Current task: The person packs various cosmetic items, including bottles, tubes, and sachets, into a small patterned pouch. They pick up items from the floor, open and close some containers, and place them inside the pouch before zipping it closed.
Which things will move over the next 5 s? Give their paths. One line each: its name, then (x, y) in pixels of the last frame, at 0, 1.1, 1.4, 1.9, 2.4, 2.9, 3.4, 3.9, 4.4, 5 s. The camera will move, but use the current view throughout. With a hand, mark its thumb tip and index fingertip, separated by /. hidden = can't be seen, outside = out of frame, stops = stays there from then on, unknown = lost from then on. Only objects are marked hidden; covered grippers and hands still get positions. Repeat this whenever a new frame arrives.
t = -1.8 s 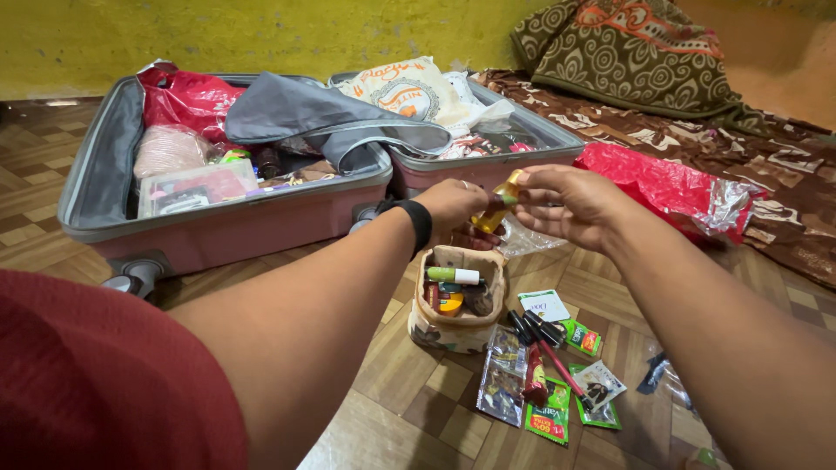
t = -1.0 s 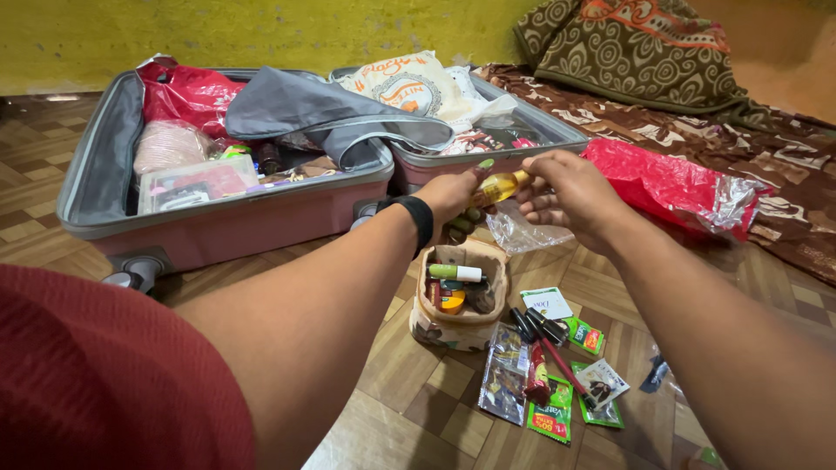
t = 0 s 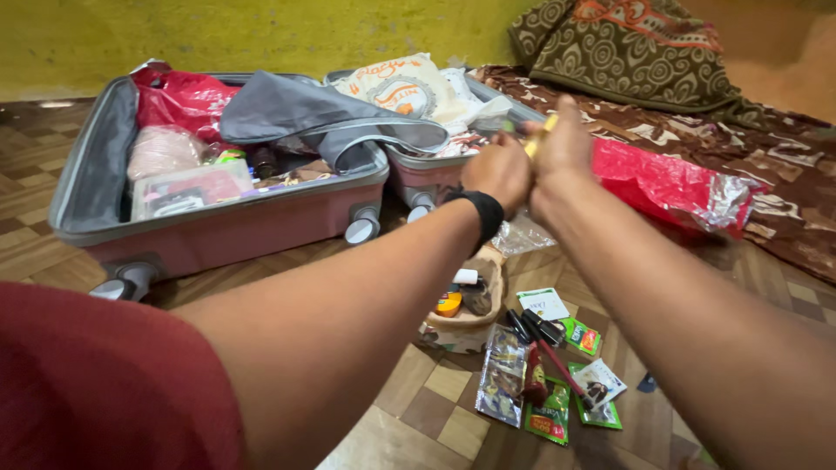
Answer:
small amber bottle with gold cap: (537, 141) (509, 170) (504, 168) (495, 166) (502, 152) (492, 157) (477, 152) (466, 141) (462, 154) (464, 140)
left hand: (505, 129)/(513, 172) (519, 120)/(520, 139) (502, 112)/(496, 131) (499, 89)/(501, 122) (494, 84)/(506, 112) (485, 89)/(499, 114) (473, 101)/(486, 125) (456, 83)/(466, 94) (422, 55)/(450, 88) (428, 39)/(446, 71)
right hand: (566, 101)/(540, 121) (521, 135)/(501, 134) (510, 122)/(487, 146) (503, 111)/(486, 125) (510, 96)/(487, 105) (483, 122)/(472, 122) (490, 136)/(479, 156) (488, 126)/(476, 158) (465, 162)/(467, 170) (484, 132)/(471, 158)

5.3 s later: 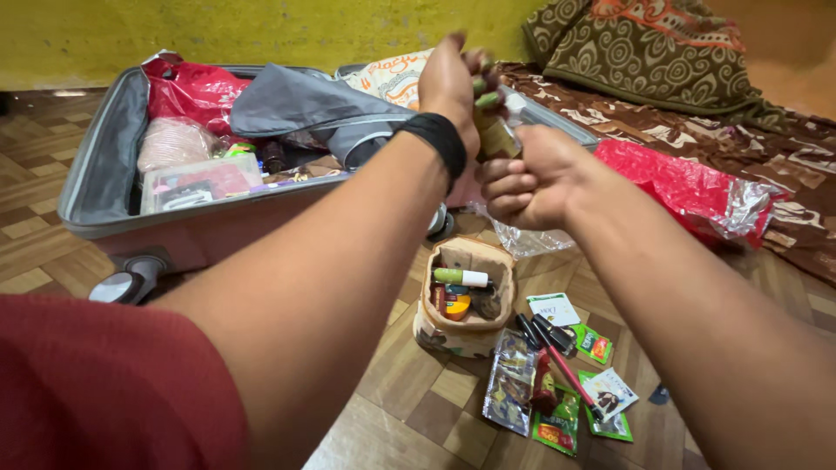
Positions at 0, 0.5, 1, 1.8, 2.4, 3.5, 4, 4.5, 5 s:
small amber bottle with gold cap: (494, 134) (482, 137) (478, 132) (479, 151) (479, 151) (487, 257) (492, 250) (505, 235) (486, 265)
left hand: (461, 37)/(479, 63) (467, 35)/(463, 65) (436, 71)/(447, 79) (452, 73)/(452, 92) (437, 99)/(447, 99) (465, 240)/(470, 246) (465, 229)/(470, 238) (476, 210)/(479, 220) (465, 251)/(465, 255)
right hand: (497, 136)/(499, 148) (482, 144)/(483, 141) (499, 122)/(489, 147) (490, 162)/(484, 163) (505, 143)/(484, 164) (504, 260)/(501, 247) (514, 234)/(512, 254) (524, 226)/(513, 245) (504, 264)/(509, 264)

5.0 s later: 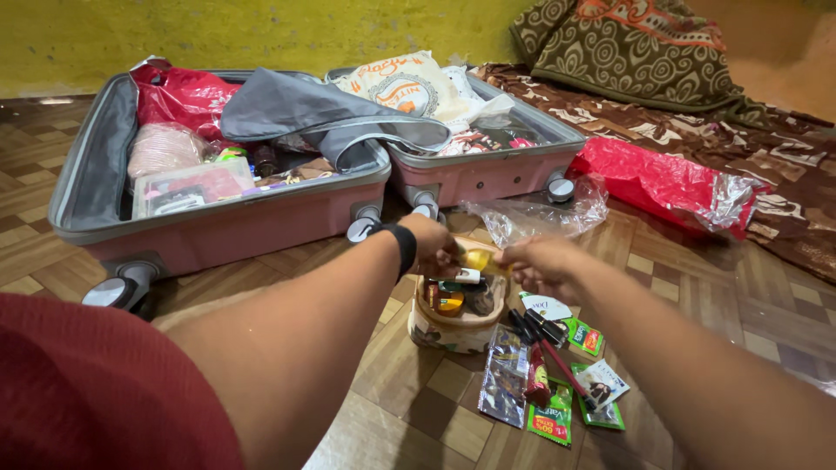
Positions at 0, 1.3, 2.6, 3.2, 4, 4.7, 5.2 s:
small amber bottle with gold cap: (479, 261) hidden (466, 307) hidden hidden hidden hidden
left hand: (458, 248)/(458, 252) (464, 312)/(461, 300) (455, 289)/(449, 277) (466, 287)/(449, 283) (496, 297)/(485, 287) (525, 303)/(515, 310) (521, 299)/(529, 315)
right hand: (497, 260)/(502, 260) (486, 309)/(472, 309) (490, 309)/(486, 289) (491, 313)/(479, 310) (542, 351)/(543, 345) (560, 327)/(558, 308) (559, 331)/(548, 308)

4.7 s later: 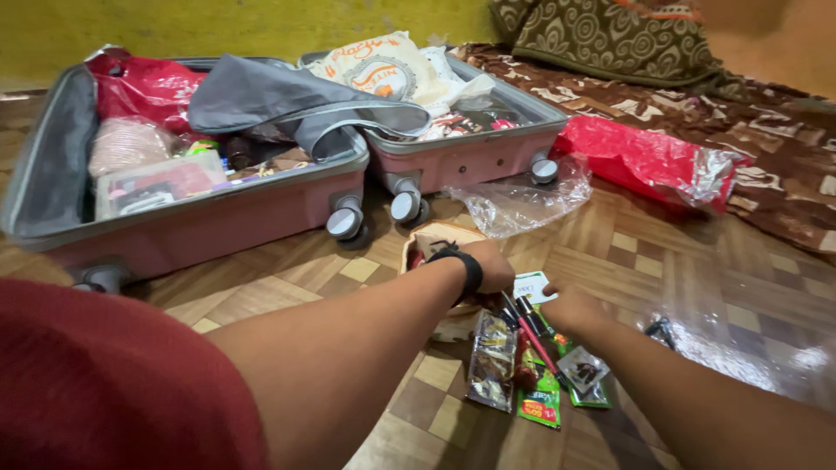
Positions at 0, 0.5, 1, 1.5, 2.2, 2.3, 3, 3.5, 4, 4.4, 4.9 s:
black cosmetic tube: (507, 317) (507, 317) (507, 317) (507, 317) (495, 303) (512, 301) (534, 301) (515, 299) (520, 268) (500, 148) (514, 122)
black bottle with long cap: hidden (534, 322) (534, 322) (553, 335) stops
red cosmetic pencil with black cap: (533, 339) (533, 339) (533, 339) (556, 308) (551, 326) (550, 329) (541, 358) stops
left hand: (511, 290)/(502, 298) (507, 286)/(515, 302) (488, 262)/(495, 274) (492, 264)/(498, 274) (481, 256)/(483, 267) (481, 258)/(477, 261) (465, 240)/(463, 249) (488, 249)/(489, 259) (497, 243)/(497, 252) (493, 138)/(496, 158) (498, 109)/(505, 124)
right hand: (547, 312)/(545, 292) (546, 316)/(535, 293) (551, 283)/(547, 275) (559, 318)/(564, 295) (506, 334)/(503, 313) (510, 313)/(511, 298) (528, 258)/(525, 259) (534, 304)/(522, 277) (511, 268)/(514, 268) (513, 138)/(516, 141) (533, 103)/(529, 122)

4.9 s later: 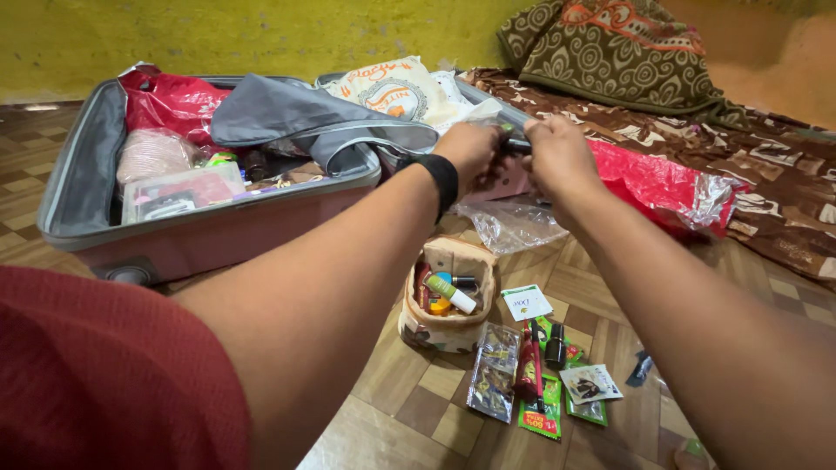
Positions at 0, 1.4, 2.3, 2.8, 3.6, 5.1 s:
black cosmetic tube: (516, 144) (527, 135) (536, 139) (522, 137) (524, 156) (490, 164)
left hand: (501, 131)/(508, 145) (509, 129)/(508, 139) (512, 127)/(517, 131) (514, 129)/(517, 131) (514, 146)/(510, 144) (484, 157)/(488, 161)
right hand: (534, 126)/(530, 144) (544, 122)/(545, 133) (538, 126)/(543, 137) (534, 118)/(533, 130) (529, 148)/(535, 156) (508, 165)/(507, 170)

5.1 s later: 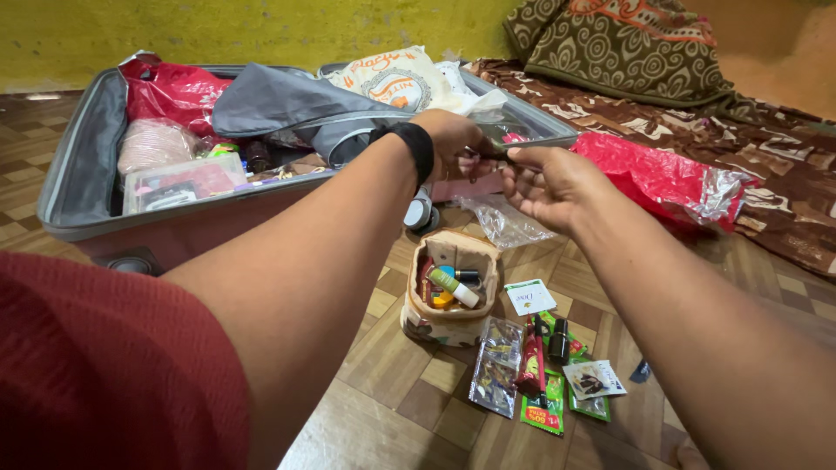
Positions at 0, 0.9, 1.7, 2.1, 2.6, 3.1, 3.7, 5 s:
black cosmetic tube: (498, 153) (467, 245) hidden hidden hidden hidden hidden hidden
black bottle with long cap: (559, 342) (559, 342) (559, 342) (559, 342) (559, 342) hidden hidden (566, 316)
green tube with white cap: (453, 287) (453, 287) (450, 287) (448, 296) (447, 306) hidden hidden (449, 302)
left hand: (491, 147)/(495, 150) (452, 216)/(446, 229) (432, 263)/(429, 276) (434, 270)/(433, 282) (444, 290)/(435, 286) (449, 287)/(452, 281) (452, 289)/(444, 273) (502, 244)/(504, 260)
right hand: (516, 155)/(515, 159) (469, 257)/(460, 241) (467, 309)/(468, 285) (479, 306)/(475, 293) (489, 281)/(491, 272) (481, 296)/(486, 294) (471, 283)/(478, 276) (551, 327)/(562, 309)

